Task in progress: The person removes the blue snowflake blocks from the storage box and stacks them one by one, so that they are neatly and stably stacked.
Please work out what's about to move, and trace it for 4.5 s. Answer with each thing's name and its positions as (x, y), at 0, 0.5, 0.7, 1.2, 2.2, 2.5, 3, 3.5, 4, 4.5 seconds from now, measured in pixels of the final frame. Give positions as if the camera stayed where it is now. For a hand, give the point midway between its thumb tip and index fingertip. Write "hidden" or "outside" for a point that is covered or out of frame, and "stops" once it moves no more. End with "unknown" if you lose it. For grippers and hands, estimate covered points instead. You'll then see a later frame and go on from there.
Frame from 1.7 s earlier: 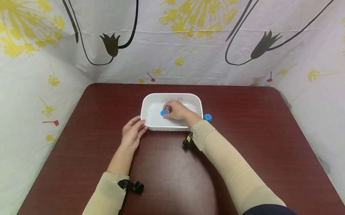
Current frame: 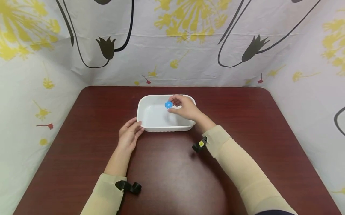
blue snowflake block: (169, 105) (177, 102) (182, 100) (193, 98) (205, 106) (204, 110) (203, 115) stops
right hand: (172, 106) (180, 103) (185, 102) (196, 99) (207, 107) (207, 111) (206, 116) stops

